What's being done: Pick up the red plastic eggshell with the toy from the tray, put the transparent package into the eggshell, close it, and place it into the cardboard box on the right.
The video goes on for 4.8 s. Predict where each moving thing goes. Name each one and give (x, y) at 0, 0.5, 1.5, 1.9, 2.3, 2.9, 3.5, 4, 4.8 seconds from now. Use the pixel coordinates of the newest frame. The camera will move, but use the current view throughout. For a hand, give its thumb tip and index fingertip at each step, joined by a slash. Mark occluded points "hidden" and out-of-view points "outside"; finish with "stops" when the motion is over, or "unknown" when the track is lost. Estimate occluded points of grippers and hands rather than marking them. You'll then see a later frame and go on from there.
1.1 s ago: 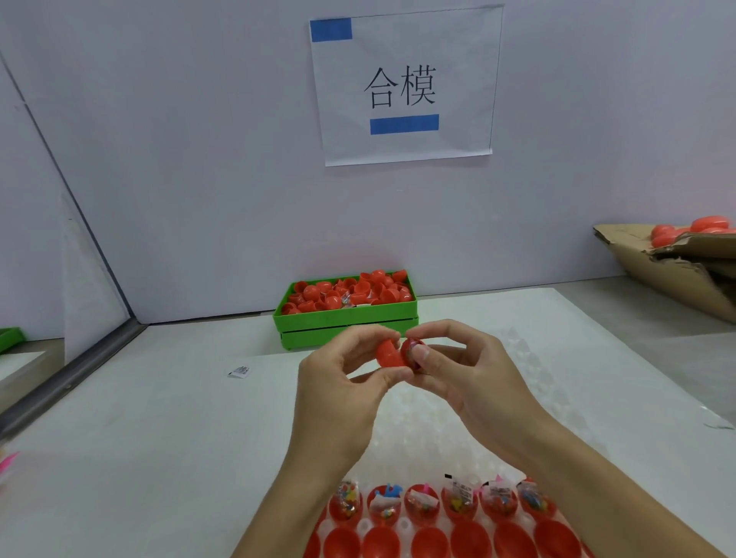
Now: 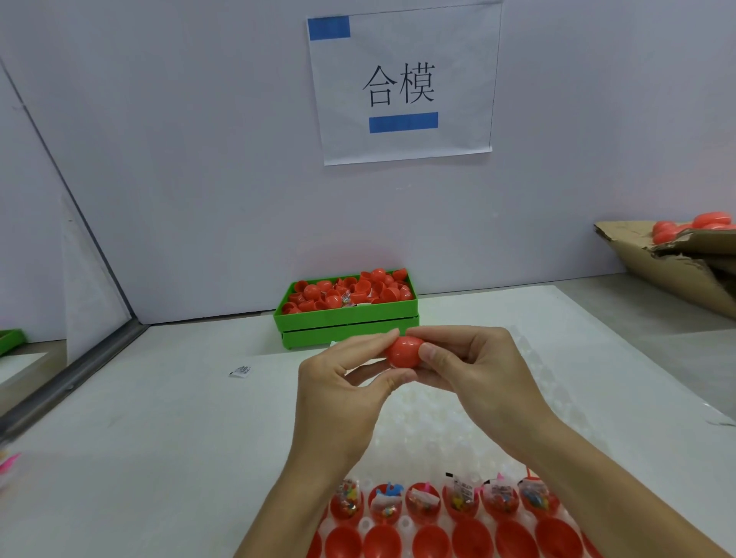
red plastic egg: (405, 352) (405, 355) (403, 350) (404, 357) (402, 365) (419, 346) (406, 354) (407, 355) (407, 347)
left hand: (414, 375)/(401, 326) (402, 371)/(400, 324) (407, 364)/(403, 326) (399, 366)/(406, 333) (393, 370)/(412, 343) (430, 362)/(407, 307) (413, 357)/(415, 327) (398, 351)/(413, 318) (386, 350)/(407, 333)
right hand: (420, 349)/(407, 328) (419, 348)/(406, 334) (414, 348)/(406, 328) (412, 354)/(406, 332) (411, 362)/(397, 344) (421, 342)/(398, 331) (403, 346)/(377, 344) (408, 340)/(380, 338) (421, 346)/(409, 323)

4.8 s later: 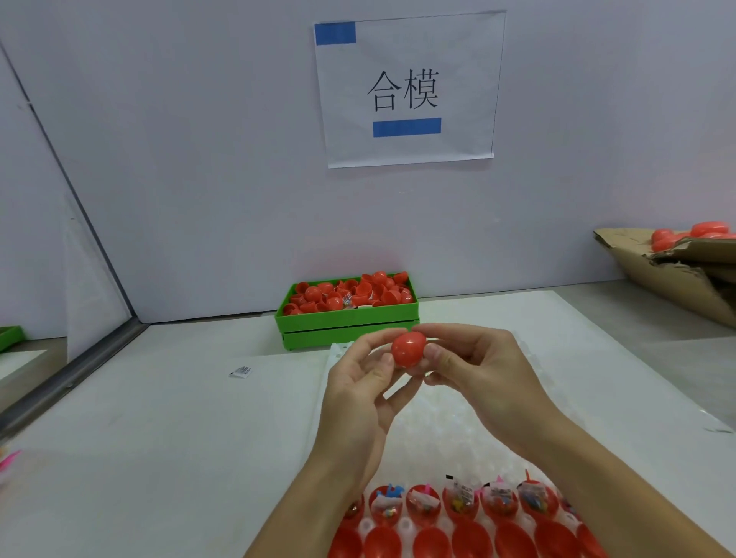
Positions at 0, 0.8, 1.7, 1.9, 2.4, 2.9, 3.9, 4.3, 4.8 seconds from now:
red plastic egg: (409, 350) (401, 360) (384, 346) (381, 347) (373, 348) (375, 346) (400, 359) (412, 364) (581, 277)
left hand: (388, 352)/(410, 336) (424, 371)/(404, 347) (369, 324)/(402, 338) (376, 330)/(382, 330) (363, 334)/(372, 324) (370, 334)/(379, 322) (411, 372)/(413, 328) (449, 390)/(422, 325) (451, 412)/(444, 382)
right hand: (422, 349)/(411, 326) (412, 350)/(405, 339) (434, 330)/(417, 325) (434, 331)/(417, 325) (431, 336)/(414, 327) (431, 338)/(413, 329) (406, 353)/(399, 341) (408, 357)/(404, 353) (591, 270)/(590, 258)

